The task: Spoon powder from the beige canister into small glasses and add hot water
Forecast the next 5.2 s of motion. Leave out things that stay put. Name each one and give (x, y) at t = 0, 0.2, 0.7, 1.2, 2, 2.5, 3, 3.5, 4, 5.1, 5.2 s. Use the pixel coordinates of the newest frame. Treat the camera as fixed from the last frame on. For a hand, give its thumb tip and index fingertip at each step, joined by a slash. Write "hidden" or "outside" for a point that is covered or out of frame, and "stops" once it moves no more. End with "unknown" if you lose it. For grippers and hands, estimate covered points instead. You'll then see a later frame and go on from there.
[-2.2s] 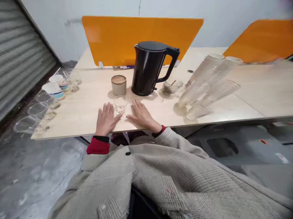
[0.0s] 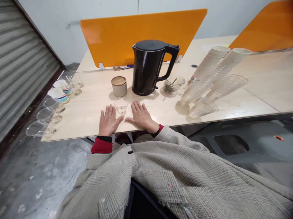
clear plastic cup with tea: (121, 106) (121, 106) (121, 106) (121, 106) (121, 106) (121, 106) (120, 108) (93, 97) (75, 101) (75, 97) (74, 97)

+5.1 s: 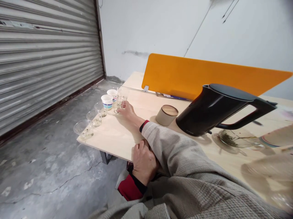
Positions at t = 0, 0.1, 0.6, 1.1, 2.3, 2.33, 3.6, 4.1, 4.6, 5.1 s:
clear plastic cup: hidden hidden hidden hidden (287, 181) (289, 182) (163, 138) (165, 139) (168, 139) (173, 138)
left hand: (151, 154)/(152, 152) (151, 154)/(152, 152) (156, 152)/(153, 144) (158, 145)/(152, 138) (159, 146)/(153, 137) (159, 146)/(153, 138) (154, 147)/(152, 139) (155, 148)/(152, 139) (166, 147)/(156, 125) (165, 143)/(160, 126)
right hand: (117, 110)/(122, 106) (116, 110)/(122, 106) (121, 112)/(126, 104) (252, 163)/(246, 163) outside outside (168, 143)/(164, 141) (166, 116)/(178, 102) (161, 113)/(175, 101) (160, 113)/(173, 101)

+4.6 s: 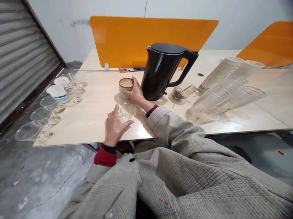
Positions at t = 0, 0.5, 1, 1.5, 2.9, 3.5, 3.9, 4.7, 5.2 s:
beige canister: (126, 89) (126, 89) (137, 78) (138, 125) (129, 127) (129, 127) (130, 127) (133, 127) (133, 127)
round wooden lid: (126, 83) (126, 82) (140, 68) (139, 119) (153, 112) stops
long gold spoon: (185, 89) (185, 89) (185, 89) (185, 89) (185, 89) (190, 87) (195, 84) (136, 105) (133, 105)
left hand: (131, 120)/(117, 105) (130, 117)/(122, 104) (126, 124)/(108, 108) (134, 139)/(120, 120) (137, 134)/(121, 117) (136, 133)/(121, 117) (137, 134)/(122, 117) stops
right hand: (122, 91)/(131, 75) (122, 91)/(131, 76) (131, 81)/(148, 60) (133, 133)/(140, 106) (146, 113)/(154, 105) unknown

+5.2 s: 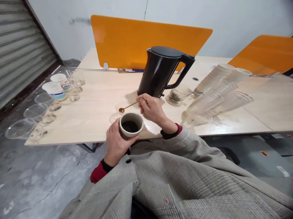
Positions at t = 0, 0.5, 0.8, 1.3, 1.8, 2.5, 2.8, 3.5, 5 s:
long gold spoon: (132, 105) (135, 102) (143, 115) (143, 113) (145, 100) (139, 97) (170, 90) (193, 87) (185, 95)
right hand: (139, 98)/(137, 102) (146, 95)/(142, 100) (158, 105)/(152, 111) (157, 102)/(154, 108) (162, 89)/(159, 95) (154, 88)/(151, 94) (194, 86)/(186, 90) (197, 88)/(191, 86) (147, 115)/(148, 102)

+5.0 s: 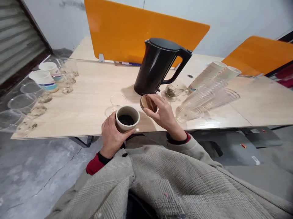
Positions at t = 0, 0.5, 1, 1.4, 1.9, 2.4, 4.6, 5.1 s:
beige canister: (127, 120) (125, 121) (124, 121) (143, 100) (124, 81) (119, 84) stops
round wooden lid: (149, 104) (127, 116) (125, 117) (148, 94) (125, 73) (119, 77) stops
left hand: (132, 128)/(117, 111) (132, 127)/(118, 111) (132, 128)/(118, 110) (114, 120)/(110, 112) (120, 111)/(109, 95) (120, 111)/(113, 98) (116, 109)/(107, 99) (116, 109)/(106, 99)
right hand: (143, 108)/(144, 96) (121, 125)/(119, 106) (118, 131)/(117, 108) (140, 103)/(141, 83) (120, 81)/(121, 67) (115, 84)/(115, 73) unknown

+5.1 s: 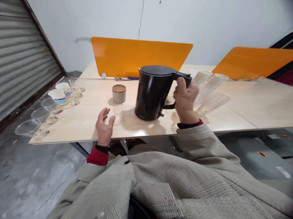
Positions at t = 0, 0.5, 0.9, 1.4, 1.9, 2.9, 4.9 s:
left hand: (115, 116)/(107, 108) (149, 123)/(142, 108) (145, 122)/(143, 115) (143, 118)/(144, 114) (140, 117)/(143, 113) (139, 116)/(143, 113) (109, 116)/(105, 111)

